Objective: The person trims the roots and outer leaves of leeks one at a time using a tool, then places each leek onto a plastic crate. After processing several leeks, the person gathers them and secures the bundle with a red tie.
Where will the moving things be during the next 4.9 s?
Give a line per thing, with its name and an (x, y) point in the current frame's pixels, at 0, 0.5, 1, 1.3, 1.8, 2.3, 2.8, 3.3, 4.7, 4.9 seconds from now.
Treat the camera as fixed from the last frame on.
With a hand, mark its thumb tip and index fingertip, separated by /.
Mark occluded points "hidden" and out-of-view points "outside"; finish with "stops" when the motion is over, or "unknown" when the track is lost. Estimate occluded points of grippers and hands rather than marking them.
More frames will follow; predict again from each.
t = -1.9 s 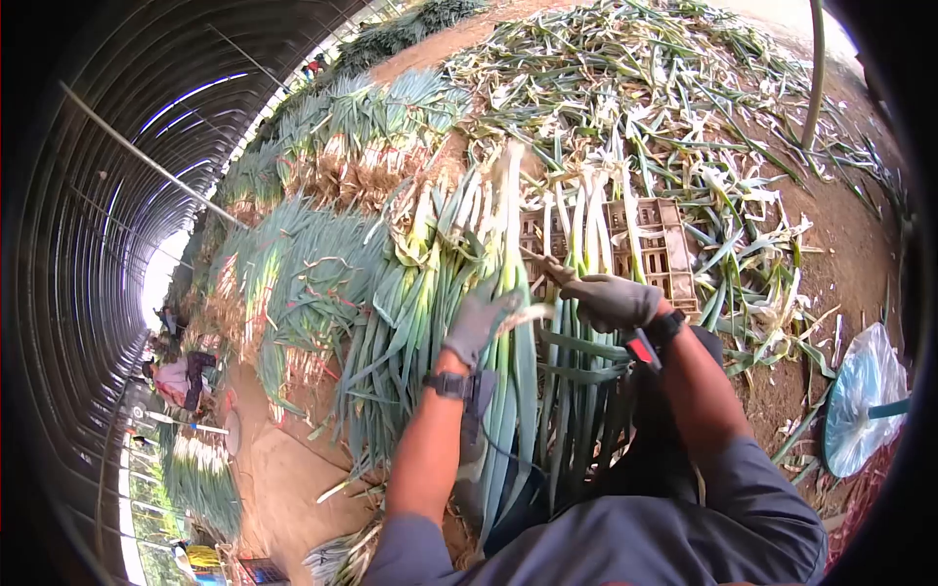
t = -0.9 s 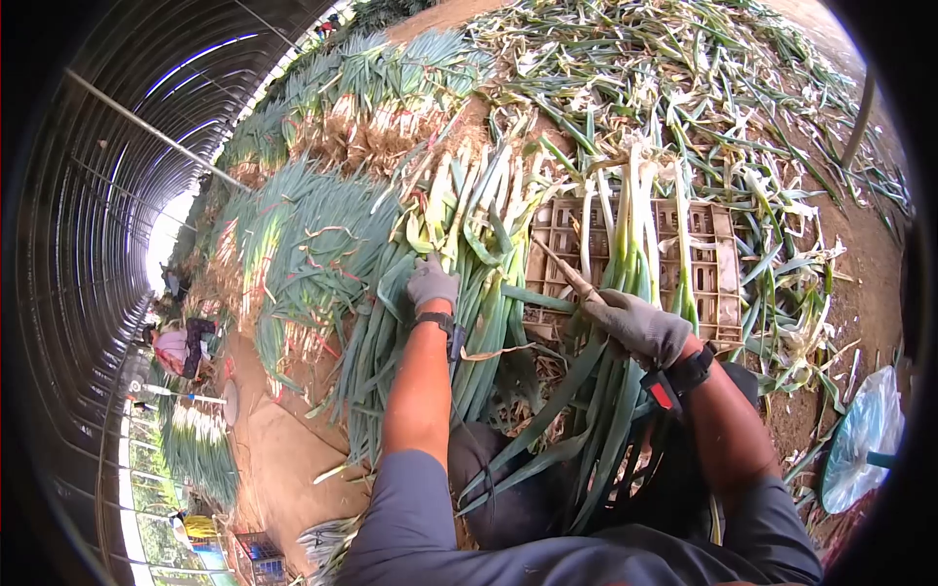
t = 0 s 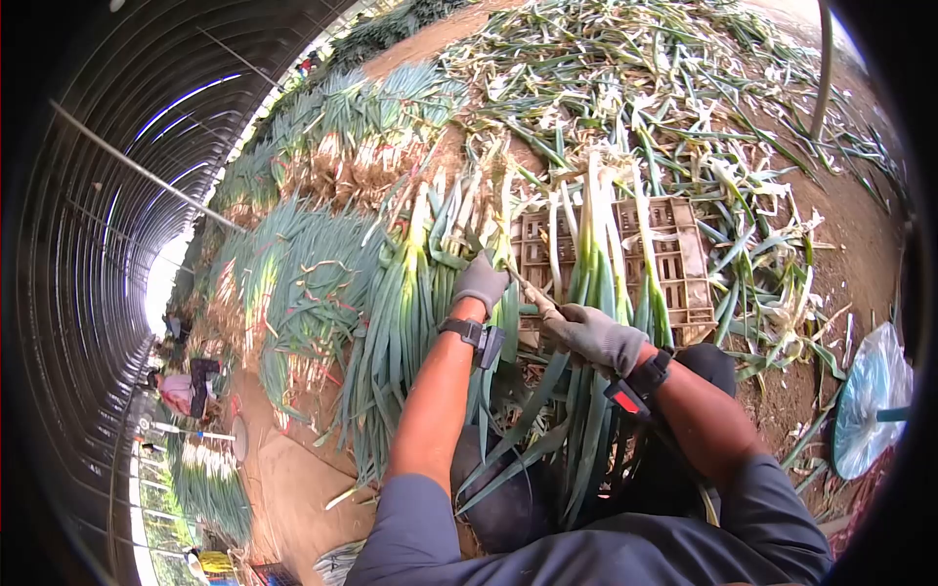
air nozzle peeling tool with hose: (542, 303) (550, 294) (536, 307) (537, 303) (623, 231) (554, 261) (537, 270) (519, 284) (537, 289) (533, 294)
slender leek: (498, 261) (522, 314) (519, 362) (508, 364) (561, 232) (578, 277) (578, 277) (578, 277) hidden hidden
thick leek: (413, 252) (413, 252) (413, 252) (413, 252) (413, 252) (403, 284) (411, 270) (451, 242) (509, 307) (505, 310)
left hand: (509, 269)/(492, 254) (537, 318)/(518, 294) (518, 368)/(524, 363) (509, 369)/(512, 372) (566, 221)/(560, 206) (413, 306)/(405, 297) (425, 285)/(404, 278) (465, 261)/(437, 243) (517, 311)/(502, 296) (514, 314)/(501, 303)
right hand: (545, 318)/(557, 337) (546, 294)/(563, 328) (533, 313)/(555, 334) (533, 310)/(546, 330) (626, 245)/(616, 261) (563, 276)/(563, 303) (544, 286)/(551, 312) (521, 302)/(527, 318) (534, 294)/(537, 290) (531, 299)/(548, 312)

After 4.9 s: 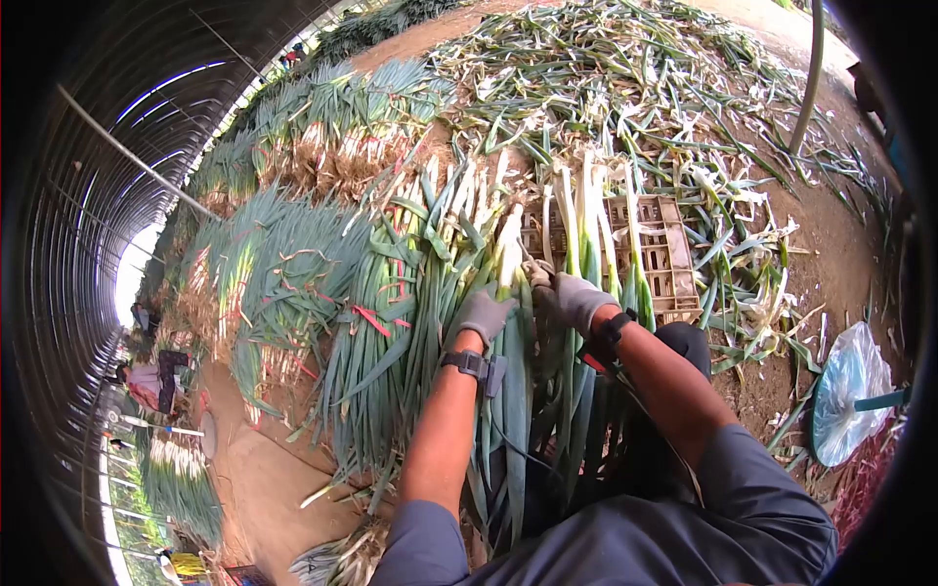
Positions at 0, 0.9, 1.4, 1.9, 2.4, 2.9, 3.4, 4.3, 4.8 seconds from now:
air nozzle peeling tool with hose: (536, 274) (560, 255) (641, 191) (582, 216) (580, 223) (568, 223) (559, 229) (556, 231) (551, 233)
thick leek: (503, 293) (488, 268) (535, 123) (600, 288) (587, 260) stops
thin small leek: hidden hidden hidden (493, 211) (493, 211) (512, 113) hidden hidden hidden
thin small leek: hidden hidden hidden hidden hidden hidden (463, 232) (511, 119) hidden
long leek: hidden hidden hidden hidden hidden hidden (487, 236) (487, 236) (483, 271)
left hand: (512, 297)/(498, 286) (507, 274)/(487, 257) (576, 111)/(555, 106) (580, 298)/(580, 289) (481, 259)/(486, 264) (494, 128)/(487, 115) (469, 255)/(457, 242) (457, 237)/(449, 239) (490, 276)/(472, 271)
right hand: (536, 278)/(549, 294) (567, 265)/(574, 292) (651, 201)/(633, 225) (592, 225)/(579, 246) (581, 227)/(568, 254) (576, 230)/(566, 262) (565, 237)/(562, 269) (563, 239)/(559, 268) (555, 242)/(553, 275)

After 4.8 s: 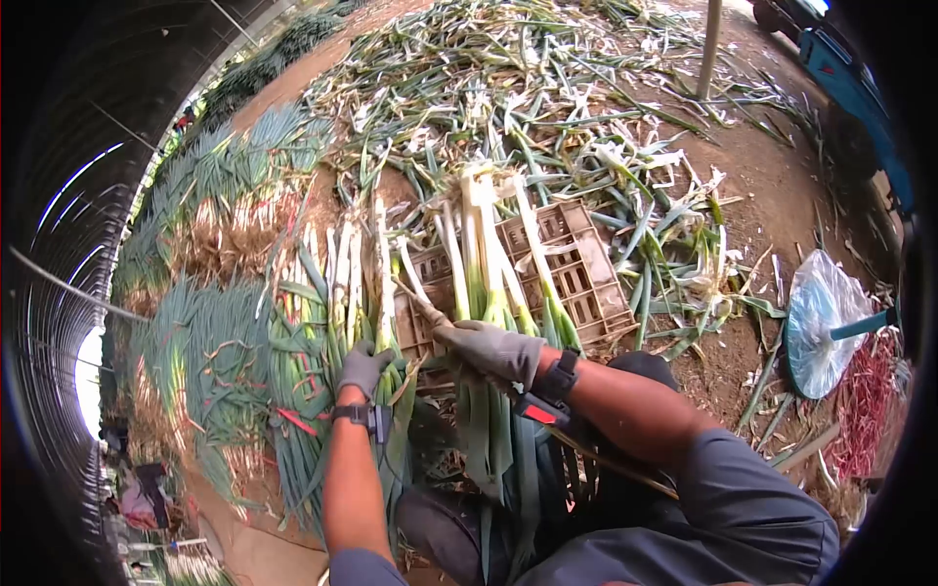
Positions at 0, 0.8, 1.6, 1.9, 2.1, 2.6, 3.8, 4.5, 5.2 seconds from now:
air nozzle peeling tool with hose: (431, 314) (440, 372) (431, 370) (429, 360) (431, 368) (421, 390) (528, 272) (437, 342) (422, 342)
long leek: (384, 349) (394, 349) (393, 349) (392, 359) (400, 393) (432, 434) (487, 316) (492, 328) (492, 328)
left hand: (392, 354)/(373, 349) (394, 352)/(373, 331) (404, 355)/(382, 338) (407, 369)/(379, 343) (425, 410)/(395, 378) (442, 461)/(424, 443) (496, 338)/(468, 303) (363, 387)/(351, 383) (356, 350)/(325, 345)
right hand: (436, 326)/(447, 358) (449, 387)/(476, 377) (435, 380)/(465, 387) (430, 371)/(455, 374) (430, 378)/(455, 379) (426, 401)/(447, 401) (526, 281)/(518, 299) (446, 354)/(464, 376) (433, 359)/(452, 375)

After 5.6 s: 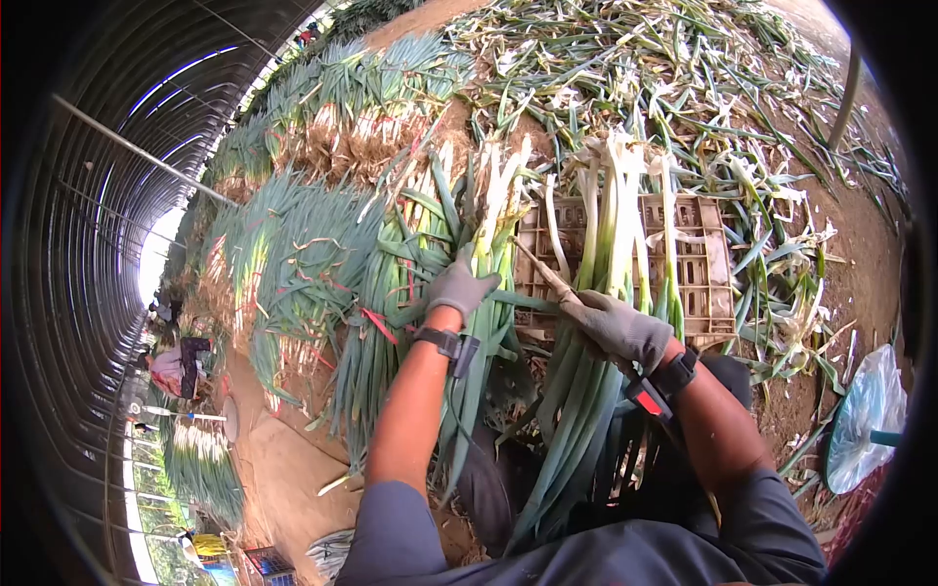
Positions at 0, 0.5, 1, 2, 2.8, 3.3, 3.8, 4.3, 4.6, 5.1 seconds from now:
air nozzle peeling tool with hose: (557, 286) (538, 331) (531, 309) (600, 294) (559, 291) (526, 300) (524, 311) (542, 303) (545, 334) (515, 332)
long leek: (481, 267) (486, 290) (499, 331) (505, 275) (668, 273) stops
long leek: hidden hidden hidden hidden (462, 277) (462, 278) (473, 273) (505, 275) (506, 310) (501, 361)
left hand: (497, 283)/(461, 252) (498, 303)/(484, 282) (511, 364)/(496, 342) (518, 306)/(496, 257) (443, 296)/(436, 293) (459, 284)/(447, 281) (482, 282)/(452, 267) (521, 292)/(491, 262) (520, 331)/(495, 300) (502, 382)/(493, 360)
right hand: (563, 301)/(572, 322) (551, 345)/(569, 349) (527, 315)/(549, 325) (612, 315)/(609, 335) (570, 304)/(572, 333) (531, 316)/(548, 339) (526, 326)/(543, 345) (541, 315)/(551, 336) (542, 345)/(558, 370) (504, 341)/(530, 358)

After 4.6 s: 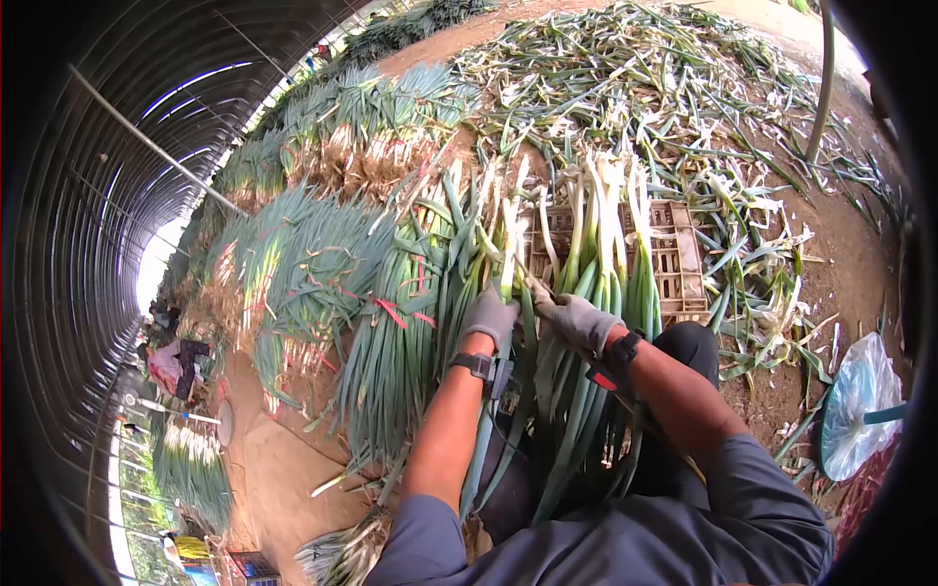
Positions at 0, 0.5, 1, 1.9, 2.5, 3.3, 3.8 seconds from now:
air nozzle peeling tool with hose: (538, 292) (514, 295) (524, 277) (618, 236) (543, 280) (555, 316) (537, 303)
long leek: (506, 290) (500, 336) (501, 344) (599, 268) stops
long leek: hidden hidden hidden hidden (474, 272) (516, 285) (524, 322)
left hand: (518, 304)/(497, 280) (502, 347)/(494, 332) (507, 358)/(498, 339) (569, 268)/(564, 260) (478, 272)/(462, 264) (526, 297)/(506, 272) (520, 345)/(503, 318)
right hand: (535, 297)/(549, 325) (505, 299)/(526, 320) (517, 283)/(536, 304) (625, 245)/(615, 267) (552, 290)/(556, 314) (553, 329)/(564, 349) (529, 309)/(554, 331)

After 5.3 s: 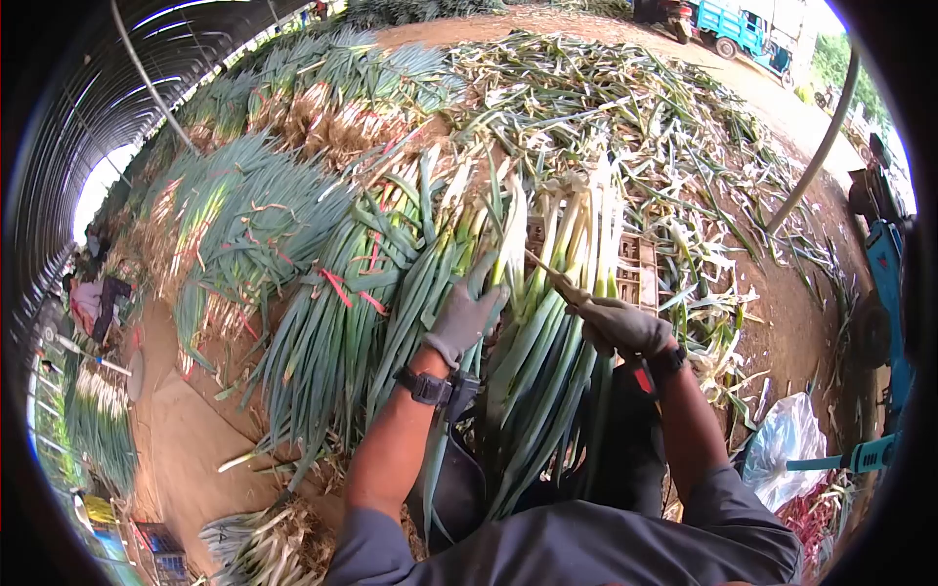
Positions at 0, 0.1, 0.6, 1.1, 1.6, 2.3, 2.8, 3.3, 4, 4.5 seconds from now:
air nozzle peeling tool with hose: (563, 286) (597, 277) (637, 247) (525, 263) (523, 260) (514, 310) (491, 267) (495, 256) (482, 272) (606, 255)
long leek: (497, 278) (510, 250) (577, 263) (571, 277) (571, 277) (571, 277) hidden hidden hidden hidden
long leek: hidden hidden hidden (440, 246) (442, 237) (468, 265) (468, 269) (473, 274) (453, 326) (552, 237)
left hand: (503, 293)/(497, 257) (519, 260)/(513, 221) (589, 271)/(582, 247) (439, 257)/(430, 244) (445, 248)/(427, 233) (477, 283)/(461, 258) (468, 283)/(466, 273) (484, 295)/(474, 270) (451, 333)/(451, 343) (562, 237)/(550, 214)
right hand: (581, 307)/(575, 323) (617, 296)/(602, 312) (644, 262)/(626, 274) (529, 273)/(533, 302) (529, 271)/(534, 303) (520, 327)/(537, 347) (489, 269)/(507, 289) (495, 262)/(510, 277) (479, 274)/(489, 295) (619, 262)/(595, 270)

